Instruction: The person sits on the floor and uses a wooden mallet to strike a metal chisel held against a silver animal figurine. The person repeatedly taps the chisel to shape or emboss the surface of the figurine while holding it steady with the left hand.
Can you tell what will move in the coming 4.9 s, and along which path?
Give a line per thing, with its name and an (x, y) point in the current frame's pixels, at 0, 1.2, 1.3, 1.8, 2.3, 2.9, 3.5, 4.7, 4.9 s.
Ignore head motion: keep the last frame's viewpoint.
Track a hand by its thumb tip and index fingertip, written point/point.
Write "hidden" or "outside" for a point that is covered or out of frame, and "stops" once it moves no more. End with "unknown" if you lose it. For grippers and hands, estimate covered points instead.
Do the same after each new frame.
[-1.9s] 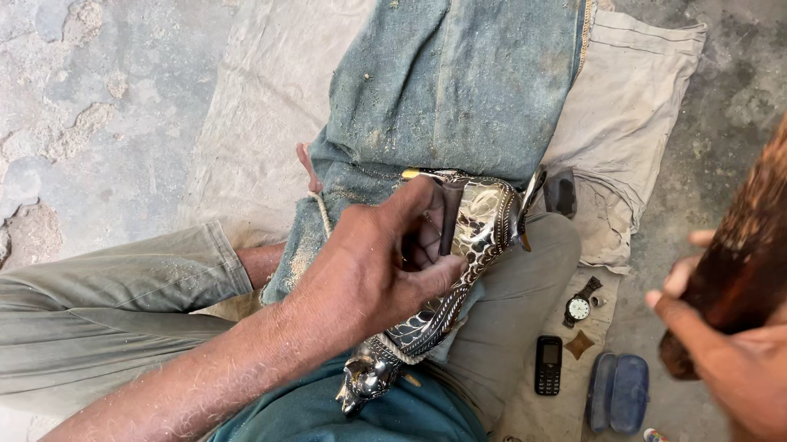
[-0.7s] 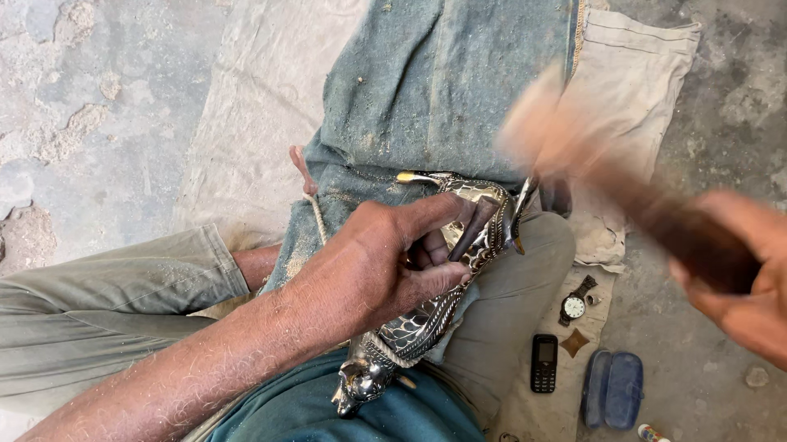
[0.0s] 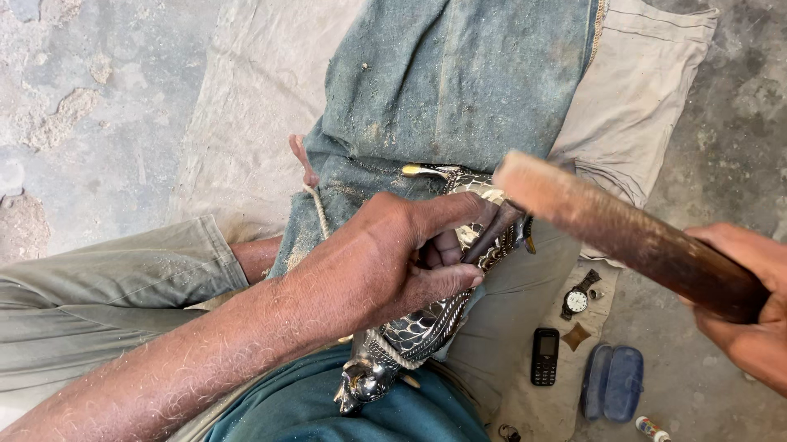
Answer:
wooden mallet: (630, 236) (731, 168) (766, 270) (606, 180) (635, 130) (629, 206) (645, 216) (785, 255) (621, 160)
metal chisel: (489, 236) (485, 235) (466, 223) (466, 222) (475, 225) (483, 230) (490, 234) (459, 217) (444, 215)
left hand: (475, 286)/(491, 225) (474, 281)/(490, 220) (469, 271)/(460, 226) (463, 273)/(468, 210) (468, 279)/(476, 214) (475, 282)/(488, 223) (474, 284)/(498, 206) (463, 272)/(468, 203) (453, 266)/(439, 224)
right hand: (679, 285)/(684, 238) (704, 302)/(701, 263) (703, 282)/(699, 239) (677, 251)/(650, 202) (664, 244)/(679, 202) (673, 283)/(660, 256) (623, 232)/(596, 216) (713, 263)/(716, 226) (695, 239)/(679, 188)

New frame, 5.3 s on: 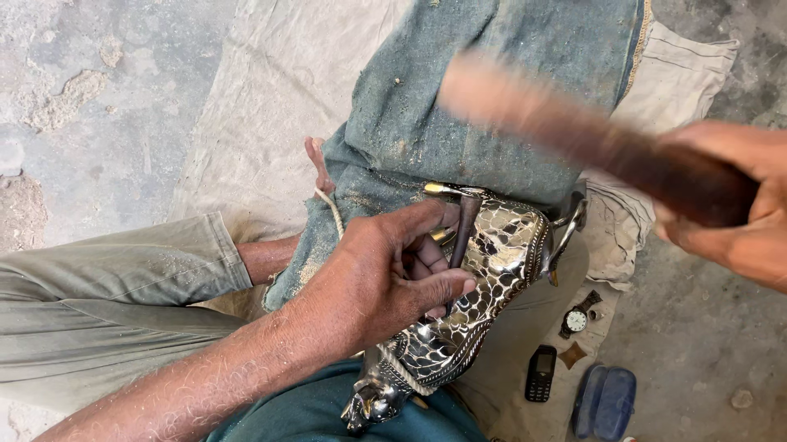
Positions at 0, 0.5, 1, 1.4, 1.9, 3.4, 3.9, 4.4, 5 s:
wooden mallet: (596, 145) (626, 121) (674, 131) (693, 144) (756, 134) (646, 155) (634, 194) (715, 74) (704, 113)
metal chisel: (464, 233) (470, 237) (480, 242) (485, 243) (490, 246) (463, 229) (471, 232) (476, 231) (487, 232)
left hand: (467, 288)/(465, 242) (470, 291)/(473, 235) (482, 293)/(488, 228) (484, 296)/(492, 235) (486, 299)/(495, 235) (472, 278)/(471, 239) (479, 284)/(482, 232) (479, 282)/(482, 233) (486, 285)/(493, 225)
right hand: (670, 237)/(652, 192) (656, 258)/(647, 221) (685, 264)/(671, 214) (704, 282)/(713, 247) (718, 298)/(722, 271) (702, 244)/(688, 181) (711, 235)/(683, 182) (710, 221)/(741, 197) (737, 268)/(704, 215)

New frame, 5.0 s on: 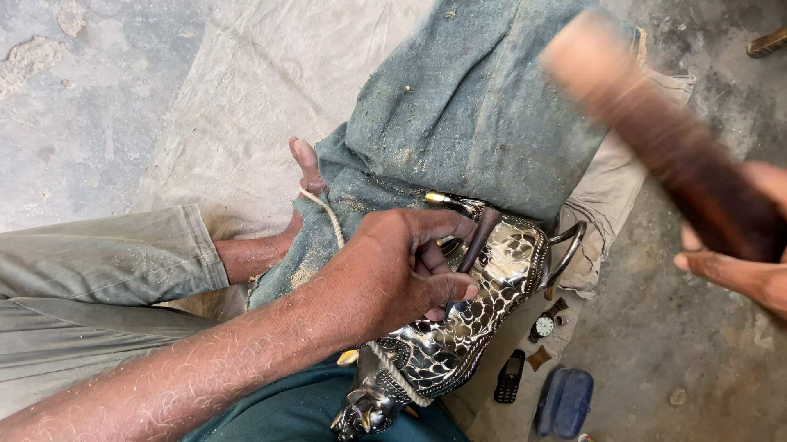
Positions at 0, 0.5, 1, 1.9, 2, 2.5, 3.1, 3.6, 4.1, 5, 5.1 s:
wooden mallet: (667, 141) (663, 192) (647, 260) (743, 192) (669, 254) (680, 251) outside (661, 173) outside outside (654, 235)
metal chisel: (477, 243) (485, 251) (492, 254) (499, 259) (499, 258) (501, 261) (491, 235) (477, 244) (478, 240) stops
left hand: (476, 295)/(482, 236) (477, 302)/(485, 249) (480, 304)/(495, 244) (484, 308)/(500, 250) (484, 308)/(506, 246) (489, 307)/(508, 252) (485, 290)/(484, 247) (479, 295)/(475, 257) (476, 291)/(467, 260) stops
right hand: (686, 283)/(661, 234) (686, 289)/(691, 251) (696, 339)/(694, 289) (717, 339)/(727, 295) (718, 340)/(734, 298) (728, 348)/(748, 303) (724, 327)/(729, 273) (701, 263)/(702, 223) (732, 228)/(740, 201) (725, 310)/(713, 245) (719, 329)/(697, 268)

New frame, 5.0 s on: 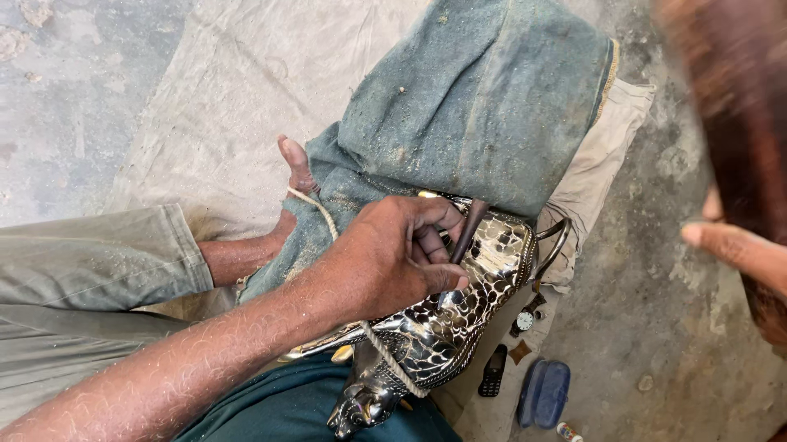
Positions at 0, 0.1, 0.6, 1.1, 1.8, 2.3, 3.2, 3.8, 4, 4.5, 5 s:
wooden mallet: (742, 135) (622, 232) (754, 326) (682, 310) (765, 322) (738, 328) (785, 370) (650, 362) (755, 430) (776, 392) (642, 256)
metal chisel: (466, 235) (468, 236) (511, 267) (532, 291) (531, 288) (536, 297) (525, 305) (522, 310) (525, 307) (528, 299) (482, 250)
left hand: (467, 282)/(461, 256) (463, 284)/(457, 257) (479, 307)/(515, 255) (491, 326)/(540, 283) (496, 324)/(545, 288) (494, 330)/(540, 302) (485, 330)/(538, 298) (479, 335)/(538, 302) (486, 333)/(548, 299) (489, 325)/(546, 294) (474, 293)/(487, 243)
right hand: (686, 300)/(674, 241) (681, 317)/(661, 262) (658, 373)/(678, 333) (655, 395)/(670, 345) (672, 396)/(696, 362) (634, 431)/(633, 385) (652, 411)/(679, 395) (675, 415)/(685, 392) (690, 411)/(732, 389) (677, 419)/(709, 408) (669, 332)/(676, 291)

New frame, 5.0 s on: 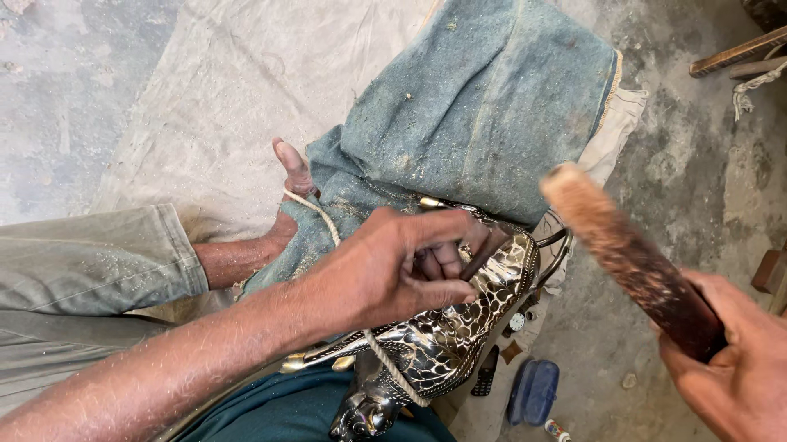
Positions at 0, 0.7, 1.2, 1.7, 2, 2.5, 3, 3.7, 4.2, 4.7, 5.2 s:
wooden mallet: (633, 260) (665, 250) (684, 273) (685, 282) (655, 300) (758, 301) (752, 392) outside (783, 292) (747, 373) (644, 185)
metal chisel: (482, 255) (494, 259) (501, 267) (509, 272) (508, 276) (514, 281) (518, 279) (517, 285) (523, 283) (502, 228) (471, 230)
left hand: (474, 299)/(487, 248) (475, 299)/(509, 240) (478, 302)/(517, 245) (477, 308)/(521, 252) (481, 309)/(528, 257) (484, 318)/(533, 265) (483, 308)/(536, 260) (484, 315)/(534, 269) (491, 316)/(548, 268) (486, 279)/(507, 226) (475, 269)/(474, 218)
right hand: (658, 334)/(665, 295) (654, 336)/(670, 302) (669, 346)/(685, 320) (681, 367)/(700, 326) (678, 364)/(697, 321) (688, 358)/(722, 331) (689, 360)/(710, 337) (704, 349)/(728, 337) (715, 338)/(742, 320) (707, 336)/(742, 311) (706, 250)/(694, 217)

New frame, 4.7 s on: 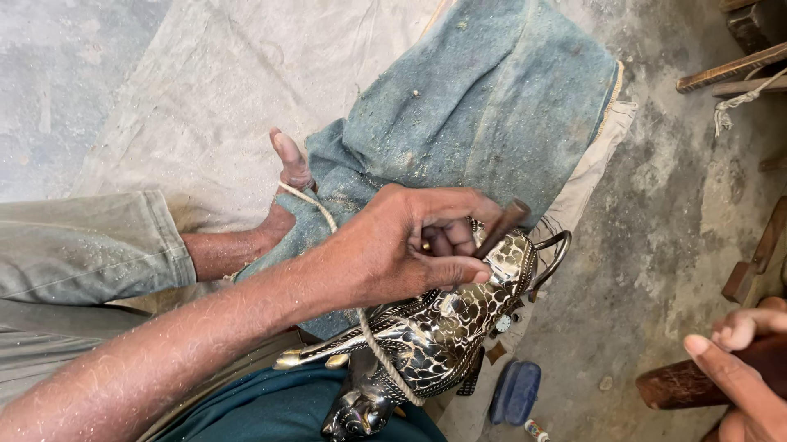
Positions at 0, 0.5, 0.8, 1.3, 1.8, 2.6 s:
wooden mallet: (719, 377) (632, 194) (607, 208) (616, 214) (676, 184) (658, 238)
metal chisel: (499, 230) (469, 230) (470, 227) (478, 229) (486, 236) (500, 245)
left hand: (482, 279)/(504, 228) (471, 269)/(473, 218) (466, 269)/(473, 210) (473, 274)/(483, 216) (478, 280)/(492, 214) (486, 285)/(511, 222)
right hand: (684, 341)/(717, 318) (688, 258)/(678, 227) (675, 258)/(671, 228) (668, 268)/(663, 255) (687, 269)/(653, 253) (687, 280)/(663, 265)

